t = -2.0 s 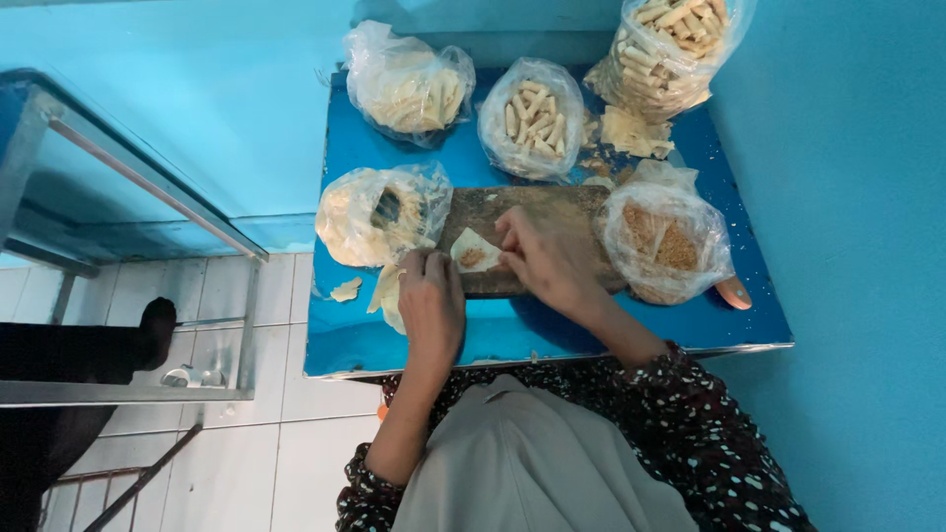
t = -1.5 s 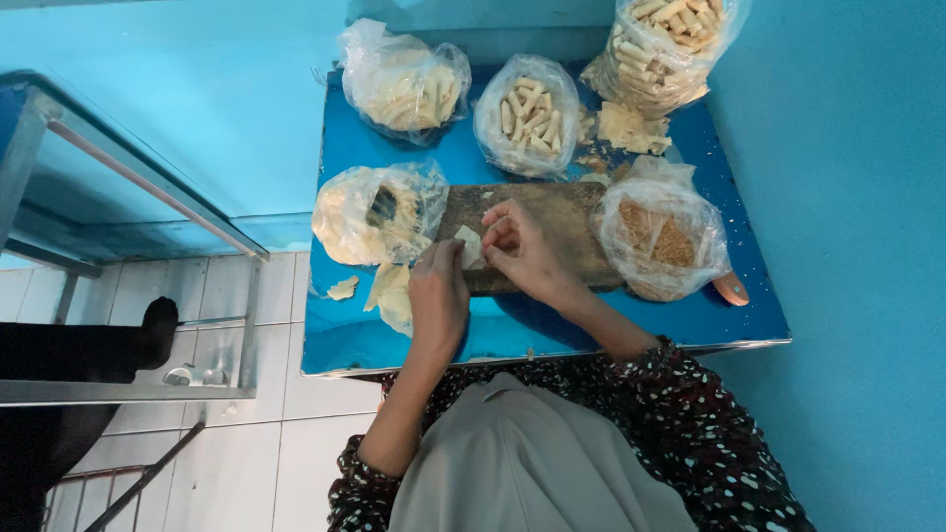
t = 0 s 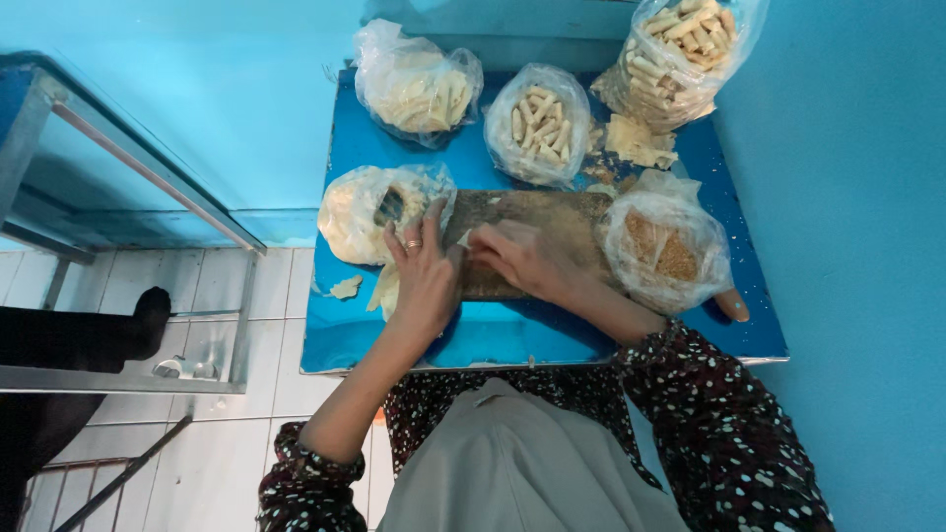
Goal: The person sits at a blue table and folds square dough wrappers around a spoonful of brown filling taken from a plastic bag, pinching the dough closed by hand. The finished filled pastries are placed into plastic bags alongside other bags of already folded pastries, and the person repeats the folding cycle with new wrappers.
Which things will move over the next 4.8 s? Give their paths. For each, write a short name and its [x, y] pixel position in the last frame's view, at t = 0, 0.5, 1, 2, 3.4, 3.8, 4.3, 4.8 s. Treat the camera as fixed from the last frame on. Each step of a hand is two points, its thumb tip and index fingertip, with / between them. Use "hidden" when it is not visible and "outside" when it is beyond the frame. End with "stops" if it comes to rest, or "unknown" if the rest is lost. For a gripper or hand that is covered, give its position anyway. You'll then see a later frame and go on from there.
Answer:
pale dough wrapper: [389, 296] [389, 296] [389, 296] hidden [403, 294] [458, 330] [499, 309] [493, 266]
left hand: [459, 263]/[455, 254] [467, 263]/[464, 247] [467, 268]/[462, 263] [412, 270]/[387, 235] [389, 301]/[379, 298] [439, 328]/[434, 313] [480, 313]/[475, 293] [483, 295]/[477, 277]
right hand: [476, 258]/[475, 239] [477, 261]/[479, 236] [482, 254]/[481, 237] [475, 232]/[468, 220] [546, 295]/[538, 266] [491, 326]/[484, 269] [509, 281]/[503, 242] [593, 237]/[571, 210]

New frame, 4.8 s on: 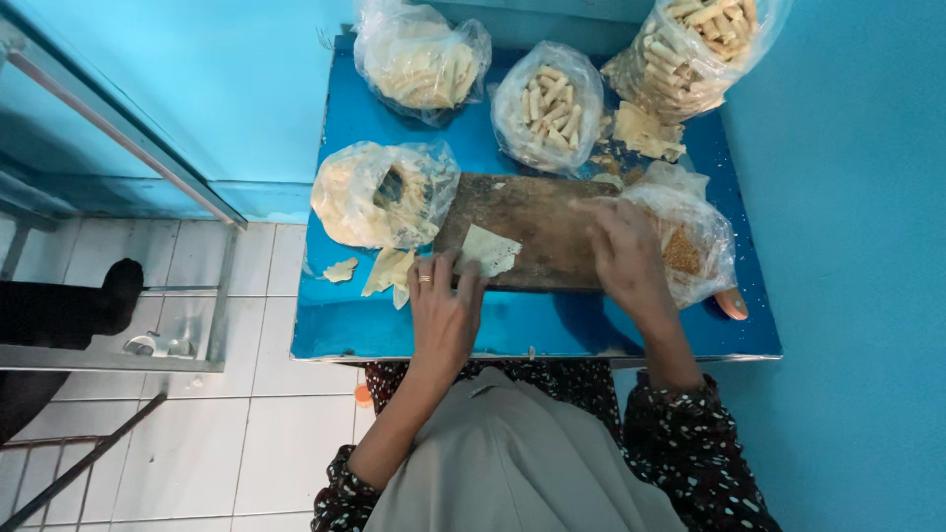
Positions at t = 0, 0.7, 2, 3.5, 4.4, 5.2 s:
left hand: [478, 280]/[473, 262] [466, 287]/[464, 265] [464, 296]/[468, 282] [458, 292]/[464, 274] [441, 283]/[430, 276] [446, 271]/[439, 270]
right hand: [592, 227]/[573, 198] [391, 185]/[383, 179] [502, 274]/[484, 251] [707, 223]/[698, 199] [643, 260]/[654, 227] [484, 277]/[471, 255]

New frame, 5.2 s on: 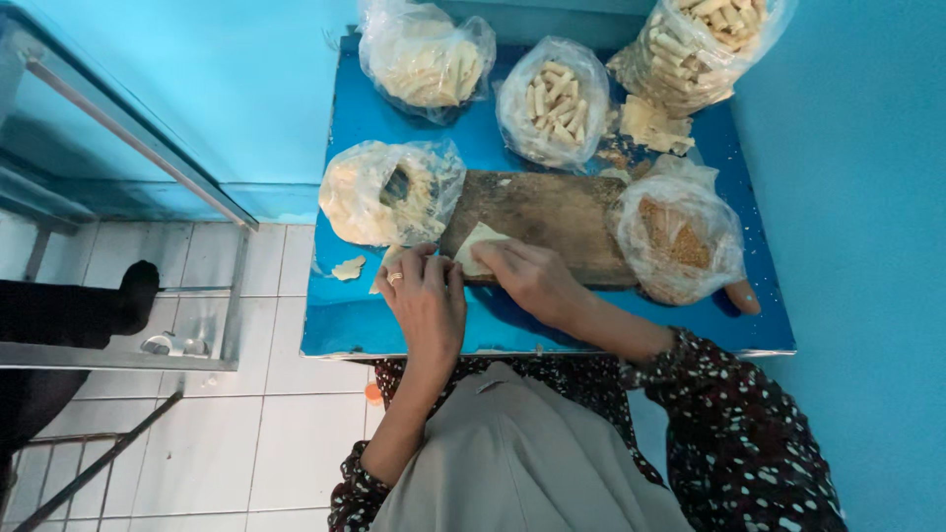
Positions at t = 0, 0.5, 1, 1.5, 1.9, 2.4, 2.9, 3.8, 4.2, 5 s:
left hand: [455, 266]/[448, 265] [467, 267]/[462, 266] [464, 260]/[459, 256] [459, 263]/[448, 253] [474, 260]/[468, 256] [462, 262]/[456, 256] [457, 260]/[450, 252] [481, 255]/[478, 249] [481, 258]/[480, 246] [485, 260]/[484, 252]
right hand: [494, 272]/[481, 250] [520, 249]/[517, 209] [512, 251]/[515, 210] [511, 248]/[516, 209] [507, 249]/[515, 209] [507, 248]/[512, 211] [506, 250]/[510, 212] [506, 250]/[510, 213] [503, 247]/[505, 212] [511, 251]/[513, 216]

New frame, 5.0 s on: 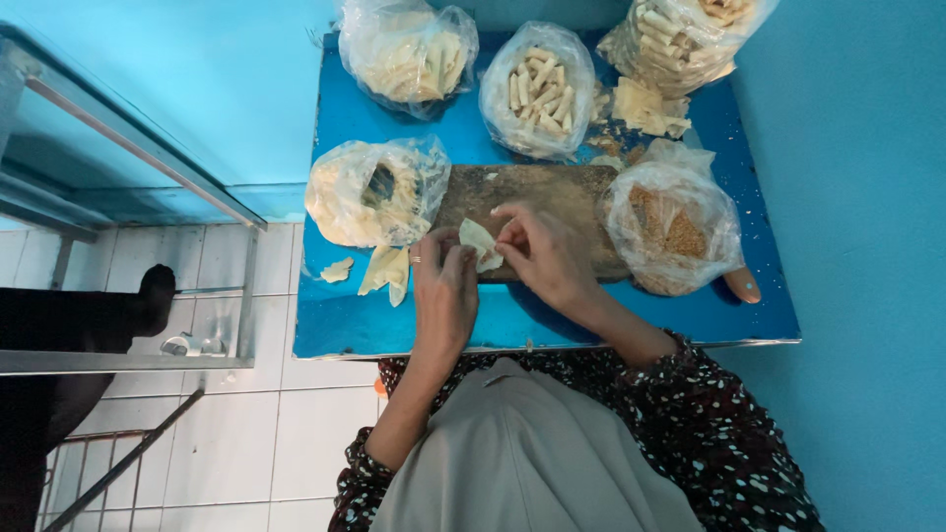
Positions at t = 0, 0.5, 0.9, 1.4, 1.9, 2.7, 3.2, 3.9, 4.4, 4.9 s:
pale dough wrapper: [479, 245] [474, 243] [471, 243] [469, 231] [467, 234] [467, 230] [466, 229] [464, 221] [461, 216] hidden
left hand: [472, 259]/[470, 251] [472, 260]/[470, 253] [462, 280]/[467, 264] [466, 245]/[458, 238] [461, 257]/[462, 248] [463, 256]/[462, 243] [458, 249]/[455, 240] [392, 277]/[362, 249] [333, 300]/[305, 284] [382, 266]/[370, 263]
right hand: [499, 248]/[499, 212] [491, 249]/[493, 214] [486, 261]/[481, 238] [477, 244]/[474, 214] [482, 250]/[480, 228] [478, 241]/[480, 221] [477, 236]/[474, 222] [459, 196]/[453, 165] [467, 230]/[446, 181] [549, 77]/[555, 25]

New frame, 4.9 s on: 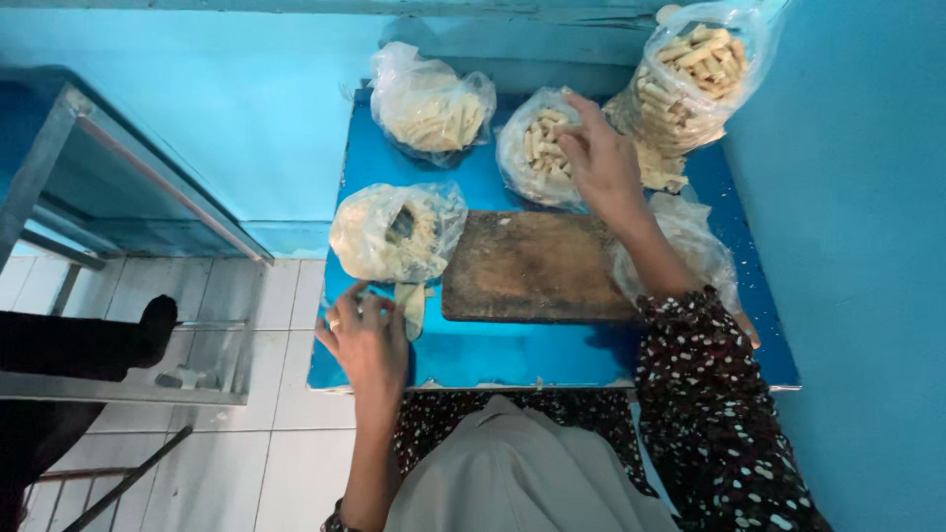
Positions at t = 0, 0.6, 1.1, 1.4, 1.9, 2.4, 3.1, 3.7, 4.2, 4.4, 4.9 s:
pale dough wrapper: [408, 306] [486, 291] [501, 294] [499, 298] [495, 292] [496, 278] [496, 278] [501, 275] stops
left hand: [399, 307]/[387, 304] [474, 301]/[455, 261] [479, 306]/[468, 266] [485, 304]/[463, 265] [475, 288]/[461, 255] [479, 307]/[481, 287] [481, 311]/[481, 292] [478, 314]/[482, 287] [479, 316]/[484, 294] [476, 317]/[484, 294] [471, 305]/[474, 288]
right hand: [563, 140]/[570, 97] [484, 294]/[473, 243] [512, 275]/[496, 246] [506, 307]/[488, 245] [504, 282]/[497, 233] [493, 262]/[448, 227] [498, 241]/[456, 251] [518, 292]/[501, 250] [527, 265]/[483, 265] [624, 224]/[606, 204] [666, 259]/[668, 233]

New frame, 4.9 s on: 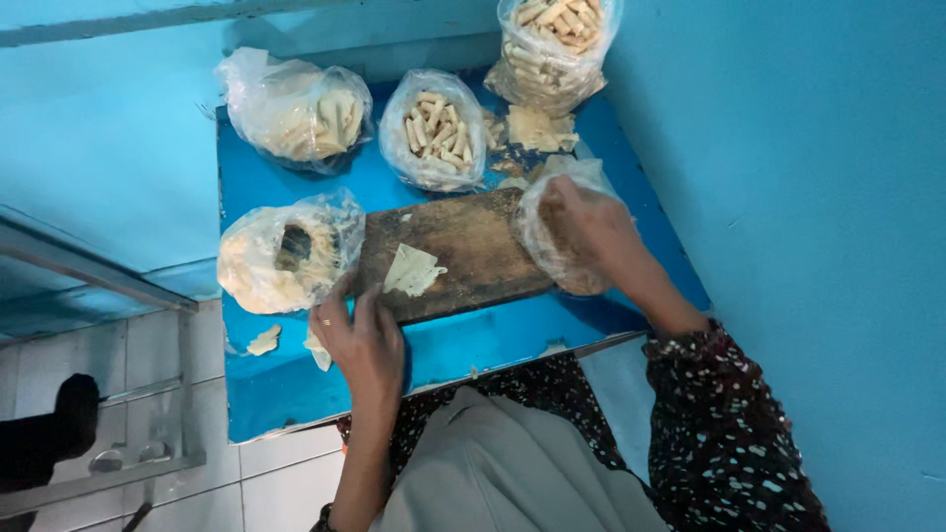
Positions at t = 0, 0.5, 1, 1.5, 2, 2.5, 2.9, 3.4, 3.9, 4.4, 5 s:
pale dough wrapper: [414, 270] [414, 270] [414, 270] [414, 270] [414, 270] [410, 268] [412, 269] [409, 266] [405, 257] stops
left hand: [378, 306]/[377, 288] [383, 300]/[376, 294] [383, 293]/[373, 285] [394, 289]/[377, 278] [389, 285]/[380, 278] [392, 282]/[388, 279] [400, 278]/[399, 265] [397, 297]/[388, 271] [400, 277]/[394, 269] [390, 281]/[386, 273] [398, 265]/[394, 258]
right hand: [560, 214]/[555, 189] [583, 244]/[558, 202] [573, 236]/[589, 200] [404, 273]/[401, 244] [447, 272]/[421, 229] [437, 262]/[417, 235] [426, 268]/[415, 235] [427, 275]/[413, 258] [414, 269]/[414, 249] [419, 277]/[411, 249] [408, 261]/[405, 244]

